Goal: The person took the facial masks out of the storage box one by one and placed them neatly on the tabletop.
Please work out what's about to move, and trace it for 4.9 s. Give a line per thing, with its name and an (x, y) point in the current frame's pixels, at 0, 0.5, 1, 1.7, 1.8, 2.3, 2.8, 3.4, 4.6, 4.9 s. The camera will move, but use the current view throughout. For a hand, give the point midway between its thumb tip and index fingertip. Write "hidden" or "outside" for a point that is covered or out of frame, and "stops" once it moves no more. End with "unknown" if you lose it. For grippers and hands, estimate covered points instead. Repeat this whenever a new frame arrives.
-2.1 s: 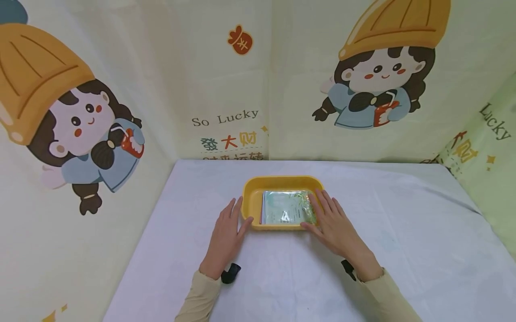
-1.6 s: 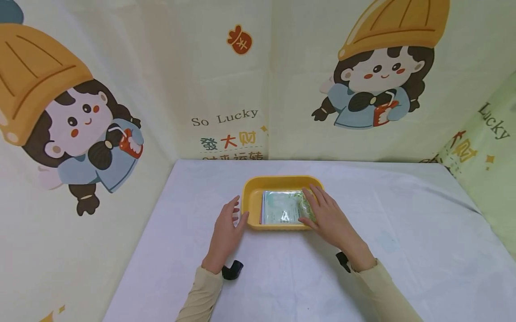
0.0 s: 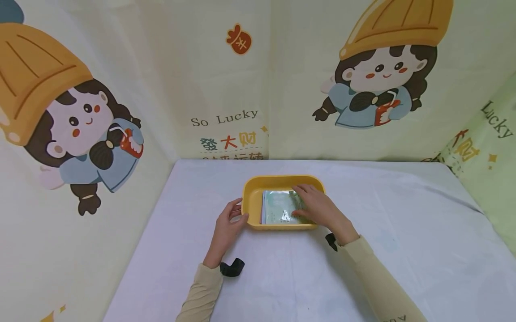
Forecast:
green facial mask packet: (289, 207) (289, 207) (290, 206) (290, 207) (290, 207) (291, 207) (292, 207) (292, 205) (300, 199) (305, 197)
right hand: (293, 203) (291, 203) (291, 204) (291, 205) (291, 204) (293, 195) (294, 192) (297, 193) (306, 183) (311, 181)

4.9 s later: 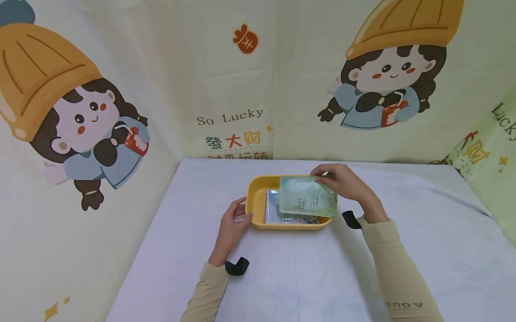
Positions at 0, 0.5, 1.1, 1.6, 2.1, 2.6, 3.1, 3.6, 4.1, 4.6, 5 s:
green facial mask packet: (308, 197) (320, 196) (336, 195) (345, 193) (356, 191) (364, 189) (364, 191) (359, 192) (356, 190) stops
right hand: (314, 181) (327, 180) (342, 179) (353, 177) (365, 175) (373, 173) (372, 175) (364, 177) (361, 175) (358, 174) (356, 174)

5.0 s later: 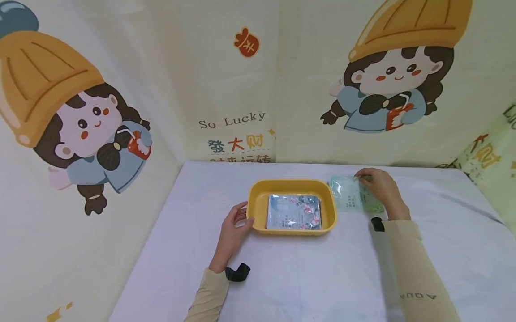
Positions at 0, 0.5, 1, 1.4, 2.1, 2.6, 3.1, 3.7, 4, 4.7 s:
right hand: (361, 179) (359, 181) (360, 180) (357, 179) (342, 182) (327, 188) (314, 195) (303, 204) (301, 207) (298, 208)

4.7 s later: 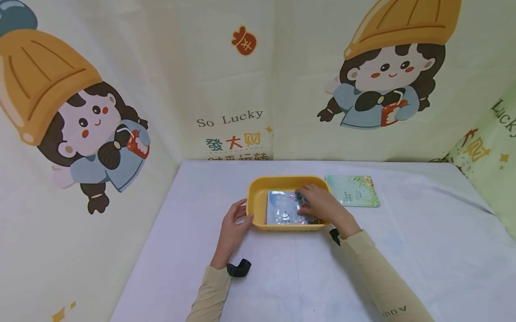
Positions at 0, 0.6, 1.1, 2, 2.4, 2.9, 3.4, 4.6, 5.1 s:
blue facial mask packet with pink flowers: (293, 207) (292, 208) (292, 208) (293, 208) (295, 206) (301, 199) (308, 196) (335, 194) (353, 192)
right hand: (297, 204) (293, 202) (297, 198) (299, 194) (305, 190) (312, 184) (320, 182) (349, 178) (369, 175)

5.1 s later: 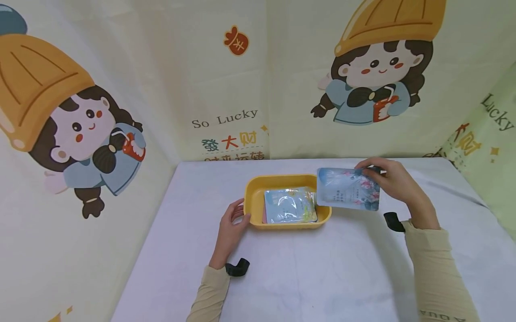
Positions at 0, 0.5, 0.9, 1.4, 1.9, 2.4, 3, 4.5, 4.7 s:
blue facial mask packet with pink flowers: (347, 189) (361, 187) (371, 187) (382, 188) (391, 191) (396, 191) (400, 191) stops
right hand: (363, 171) (378, 169) (387, 169) (394, 170) (402, 173) (407, 174) (415, 175) (410, 178) (405, 177)

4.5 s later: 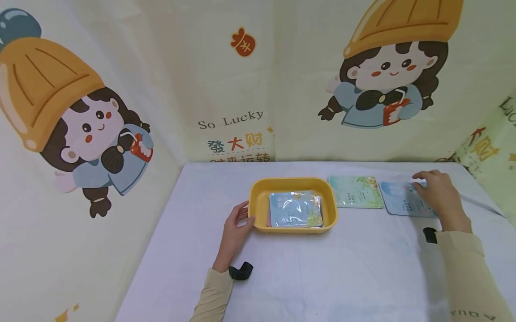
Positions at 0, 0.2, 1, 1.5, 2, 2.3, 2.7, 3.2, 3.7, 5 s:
right hand: (421, 184) (416, 183) (387, 178) (368, 178) (350, 180) (340, 181) (329, 183) (315, 188) (307, 194) (301, 203)

